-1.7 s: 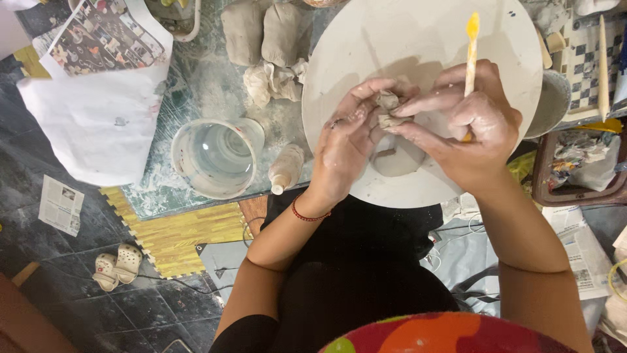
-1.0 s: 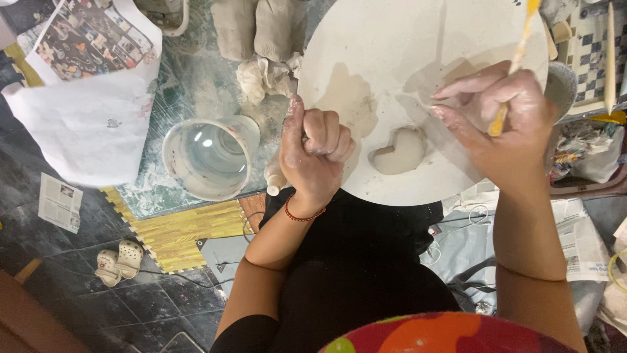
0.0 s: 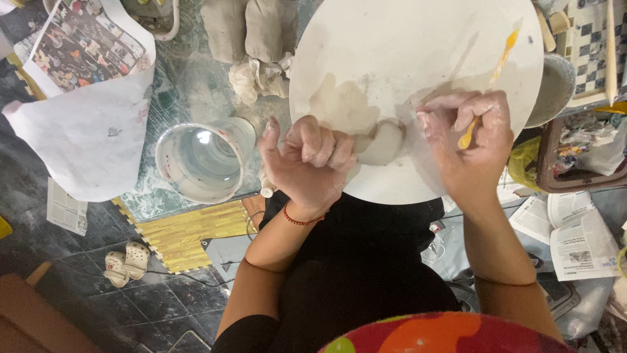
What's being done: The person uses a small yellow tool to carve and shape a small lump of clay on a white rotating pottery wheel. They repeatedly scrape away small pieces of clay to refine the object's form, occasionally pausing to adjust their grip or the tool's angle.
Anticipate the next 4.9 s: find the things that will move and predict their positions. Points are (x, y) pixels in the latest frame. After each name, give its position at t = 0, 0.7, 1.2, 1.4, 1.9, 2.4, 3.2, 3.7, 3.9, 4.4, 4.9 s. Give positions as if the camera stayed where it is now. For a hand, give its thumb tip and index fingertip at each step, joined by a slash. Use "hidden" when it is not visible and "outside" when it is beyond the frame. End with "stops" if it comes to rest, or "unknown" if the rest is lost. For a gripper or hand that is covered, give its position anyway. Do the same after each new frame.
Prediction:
yellow sculpting tool: (489, 88) (494, 170) (610, 106) (611, 111) (474, 115) (460, 66) stops
heart-shaped clay piece: (380, 144) (380, 144) (380, 144) (380, 144) (380, 144) (362, 114) (428, 151) (482, 143) (506, 140) (550, 119) (557, 104)
small wad of clay scraps: hidden (438, 168) (537, 96) (540, 75) stops
left hand: (268, 121)/(303, 157) (466, 170)/(482, 102) (478, 166)/(496, 77) (399, 169)/(433, 113) (368, 162)/(346, 109) (371, 152)/(340, 100) (407, 198)/(411, 138) (449, 192)/(455, 131) (469, 186)/(476, 124) (512, 163)/(524, 96) (526, 145)/(531, 85)
right hand: (424, 115)/(461, 122) (425, 176)/(468, 189) (532, 95)/(564, 130) (562, 96)/(572, 120) (407, 150)/(433, 129) (434, 117)/(459, 92) (406, 197)/(426, 125) (470, 180)/(490, 122) (493, 173)/(506, 122) (527, 145)/(535, 123) (537, 122)/(539, 122)

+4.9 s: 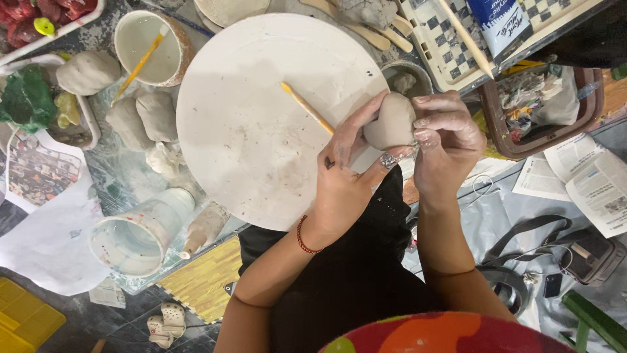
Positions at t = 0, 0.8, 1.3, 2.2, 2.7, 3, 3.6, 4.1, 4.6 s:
heart-shaped clay piece: (391, 124) (374, 129) (385, 142) (386, 136) (393, 142) (393, 143) (393, 142) (391, 146) (397, 156)
left hand: (407, 154)/(381, 103) (374, 125)/(386, 111) (371, 119)/(406, 123) (387, 134)/(398, 117) (392, 141)/(402, 132) (393, 145)/(401, 130) (394, 146)/(400, 129) (395, 155)/(399, 134) (405, 168)/(398, 131)
right hand: (415, 127)/(421, 123) (397, 183)/(418, 120) (379, 171)/(388, 123) (405, 174)/(409, 138) (425, 178)/(420, 125) (401, 185)/(408, 124) (410, 170)/(416, 133) (416, 152)/(417, 139) (415, 137)/(415, 134)

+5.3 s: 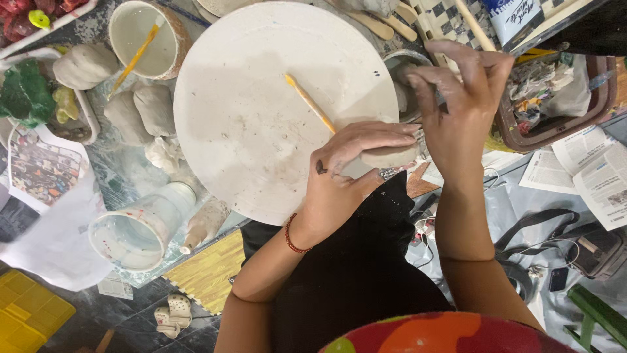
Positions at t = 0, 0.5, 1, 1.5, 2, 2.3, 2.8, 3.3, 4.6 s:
heart-shaped clay piece: (390, 154) (385, 146) (391, 145) (386, 147) (385, 146) (386, 145) (387, 141) (387, 141) (394, 137)
left hand: (387, 173)/(404, 141) (397, 154)/(396, 134) (396, 147)/(397, 126) (395, 146)/(393, 125) (391, 146)/(394, 126) (394, 147)/(392, 125) (392, 142)/(394, 121) (393, 147)/(395, 124) (389, 149)/(400, 123)
right hand: (413, 75)/(415, 75) (394, 170)/(420, 113) (377, 170)/(409, 115) (390, 148)/(404, 114) (400, 136)/(402, 114) (405, 123)/(402, 110) (391, 140)/(399, 113) (407, 126)/(404, 117) (418, 119)/(420, 126)

